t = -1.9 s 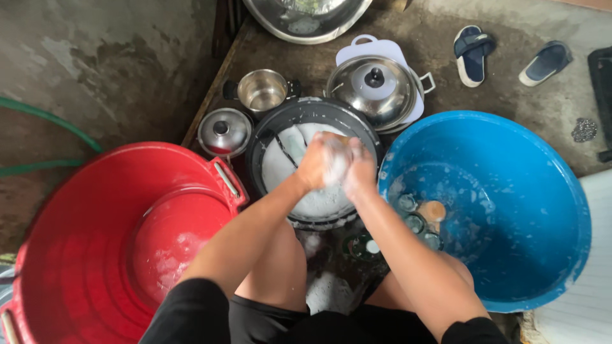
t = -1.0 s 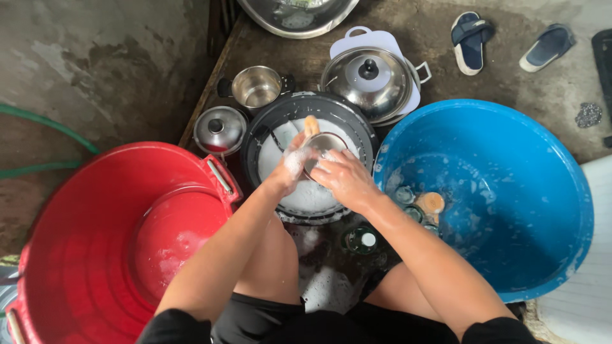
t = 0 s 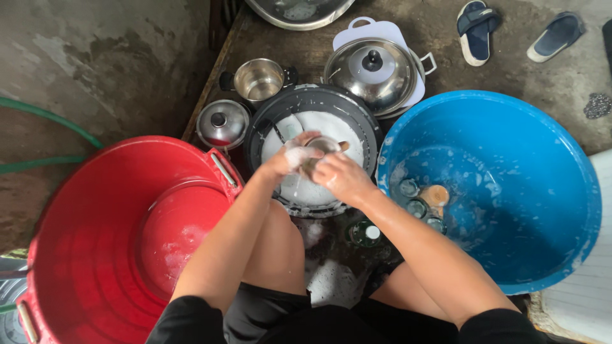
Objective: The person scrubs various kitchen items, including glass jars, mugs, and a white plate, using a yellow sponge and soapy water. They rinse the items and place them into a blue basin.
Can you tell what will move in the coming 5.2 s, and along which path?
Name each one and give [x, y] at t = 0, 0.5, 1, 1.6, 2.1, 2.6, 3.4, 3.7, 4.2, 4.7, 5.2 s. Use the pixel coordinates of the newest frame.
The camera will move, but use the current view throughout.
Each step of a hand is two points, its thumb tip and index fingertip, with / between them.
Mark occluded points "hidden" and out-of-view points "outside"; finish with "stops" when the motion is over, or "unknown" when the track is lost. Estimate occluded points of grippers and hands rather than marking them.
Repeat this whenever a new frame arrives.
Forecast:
yellow and green sponge: [311, 169] [316, 167] [322, 164] hidden hidden [331, 167] [325, 150] hidden hidden hidden [340, 123]
orange mug with steel lining: [322, 156] [327, 160] [330, 142] [340, 139] [333, 154] [343, 150] [323, 152] [332, 160] [322, 162] [332, 160] [314, 158]
left hand: [317, 152]/[320, 134] [322, 152]/[331, 143] [319, 133]/[319, 123] [329, 138]/[319, 133] [323, 151]/[309, 148] [332, 148]/[312, 147] [316, 142]/[294, 141] [321, 152]/[303, 145] [319, 149]/[300, 143] [329, 152]/[313, 146] [300, 125]/[289, 132]
right hand: [324, 180]/[315, 175] [325, 174]/[318, 168] [318, 167]/[317, 159] [325, 166]/[327, 164] [334, 166]/[329, 156] [319, 171]/[325, 154] [329, 168]/[326, 146] [323, 182]/[316, 177] [318, 180]/[312, 177] [323, 174]/[327, 164] [330, 135]/[337, 102]

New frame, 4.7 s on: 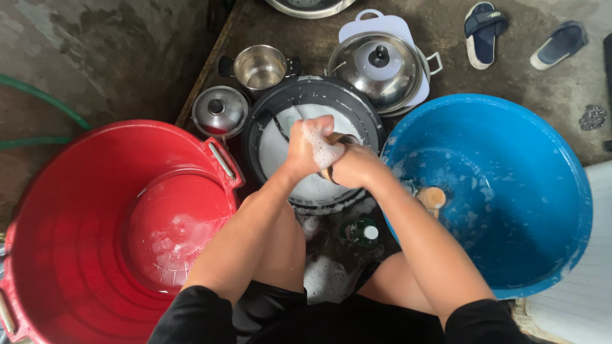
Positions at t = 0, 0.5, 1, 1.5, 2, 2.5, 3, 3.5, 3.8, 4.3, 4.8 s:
yellow and green sponge: hidden [350, 116] [349, 135] [378, 111] [356, 119] [329, 130] [354, 104] [315, 147] [317, 145] [348, 113] [359, 110]
orange mug with steel lining: [338, 153] [319, 150] [333, 128] [348, 141] [335, 134] [342, 127] [329, 129] [310, 134] [317, 131] [318, 132] [328, 147]
left hand: [337, 144]/[321, 137] [307, 115]/[296, 122] [313, 113]/[305, 115] [338, 123]/[336, 112] [314, 100]/[314, 125] [318, 92]/[318, 117] [305, 96]/[306, 122] [289, 111]/[306, 118] [292, 107]/[309, 112] [294, 98]/[303, 111] [312, 106]/[305, 135]
right hand: [328, 166]/[332, 156] [340, 127]/[348, 94] [329, 136]/[345, 125] [360, 105]/[371, 102] [374, 105]/[358, 105] [323, 140]/[340, 111] [354, 117]/[354, 106] [308, 159]/[313, 137] [323, 155]/[331, 137] [344, 125]/[343, 121] [358, 116]/[358, 109]

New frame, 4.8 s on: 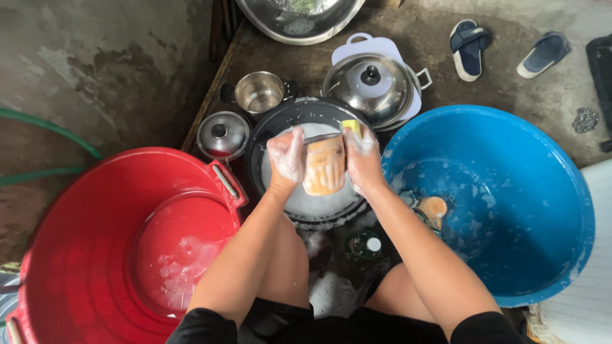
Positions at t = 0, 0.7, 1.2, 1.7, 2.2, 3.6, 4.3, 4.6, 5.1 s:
yellow and green sponge: [351, 128] [433, 184] [516, 281] [483, 258] [472, 225] [318, 170] [325, 164] [344, 141] [338, 96]
orange mug with steel lining: [324, 164] [384, 181] [492, 256] [454, 231] stops
pale green mug: hidden [290, 153] [290, 153] [290, 153] [290, 153] [314, 137] [309, 126] [304, 115] [329, 123]
left hand: [305, 128]/[301, 155] [376, 143]/[380, 156] [488, 239]/[480, 231] [431, 279]/[428, 276] [355, 208]/[357, 208] [306, 138]/[310, 131] [315, 127]/[321, 123] [321, 122]/[316, 110] [330, 122]/[340, 118]
right hand: [350, 133]/[350, 127] [423, 199]/[426, 177] [505, 271]/[504, 266] [473, 256]/[474, 251] [466, 230]/[478, 215] [312, 157]/[312, 161] [321, 149]/[328, 141] [333, 122]/[347, 116] [326, 108]/[326, 88]

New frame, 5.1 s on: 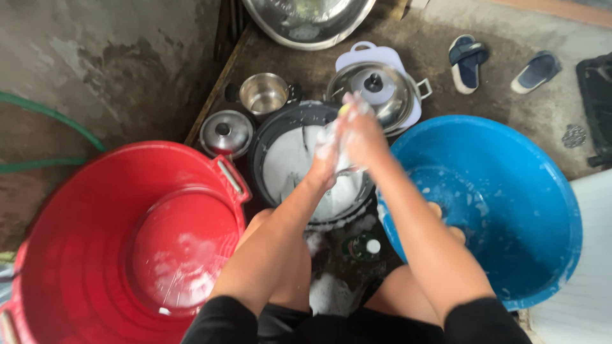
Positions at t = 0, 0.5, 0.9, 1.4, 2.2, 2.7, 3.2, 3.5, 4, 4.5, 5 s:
yellow and green sponge: [344, 111] [352, 158] [339, 145] [329, 162] hidden hidden hidden hidden hidden [341, 170] [350, 173]
pale green mug: [335, 137] [317, 141] [319, 145] [314, 144] [339, 143] [331, 152] [329, 163] [331, 161] [332, 162] [330, 151] [332, 138]
left hand: [335, 135]/[344, 130] [307, 119]/[311, 117] [307, 125]/[320, 129] [312, 130]/[318, 131] [353, 154]/[333, 137] [332, 140]/[329, 131] [323, 137]/[321, 147] [336, 149]/[331, 139] [325, 139]/[332, 156] [339, 156]/[335, 129] [351, 154]/[338, 135]
right hand: [333, 123]/[333, 103] [345, 155]/[351, 133] [329, 159]/[338, 149] [337, 174]/[330, 160] [366, 138]/[354, 144] [320, 172]/[320, 153] [323, 170]/[328, 165] [322, 180]/[320, 167] [346, 148]/[341, 153] [347, 160]/[333, 153] [367, 145]/[362, 148]

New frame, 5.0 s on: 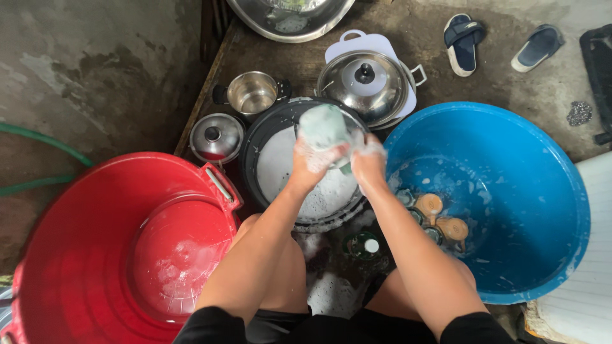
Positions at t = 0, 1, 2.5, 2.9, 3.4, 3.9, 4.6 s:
yellow and green sponge: [345, 164] [345, 133] [368, 167] [385, 165] [379, 147] [367, 151] [362, 155]
pale green mug: [324, 130] [326, 145] [347, 168] [357, 150] [355, 139] [339, 135] [341, 161]
left hand: [344, 147]/[330, 126] [318, 131]/[331, 129] [339, 147]/[344, 137] [369, 173]/[366, 146] [371, 162]/[351, 124] [356, 156]/[346, 127] [340, 137]/[337, 127]
right hand: [362, 134]/[357, 138] [331, 154]/[338, 117] [360, 174]/[370, 148] [366, 174]/[367, 163] [356, 159]/[375, 129] [368, 149]/[365, 122] [348, 163]/[356, 141]

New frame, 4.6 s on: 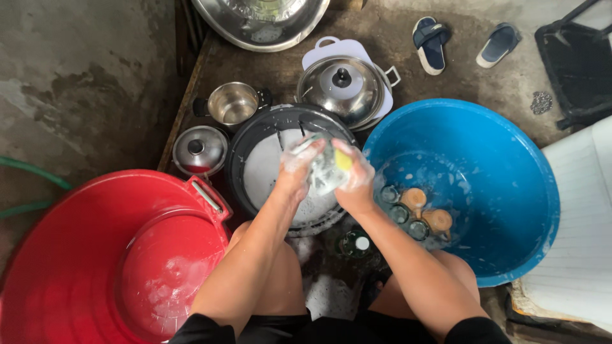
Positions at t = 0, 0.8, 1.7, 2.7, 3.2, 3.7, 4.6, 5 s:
yellow and green sponge: [343, 160] [350, 163] hidden [440, 233] [378, 187] [283, 213] [297, 218] [317, 187]
pale green mug: [323, 166] [329, 173] [502, 229] [398, 194] [394, 179] stops
clear glass jar: hidden hidden hidden hidden hidden hidden [286, 202] [279, 161]
left hand: [321, 143]/[318, 134] [321, 145]/[318, 136] [511, 229]/[501, 203] [404, 199]/[413, 184] [348, 194]/[359, 179] [273, 206]/[261, 196] [296, 204]/[273, 195] [286, 164]/[282, 151]
right hand: [331, 168]/[336, 146] [332, 173]/[337, 156] [471, 232]/[467, 223] [430, 235]/[437, 227] [376, 196]/[370, 185] [277, 221]/[282, 204] [291, 228]/[294, 212] [312, 180]/[312, 176]

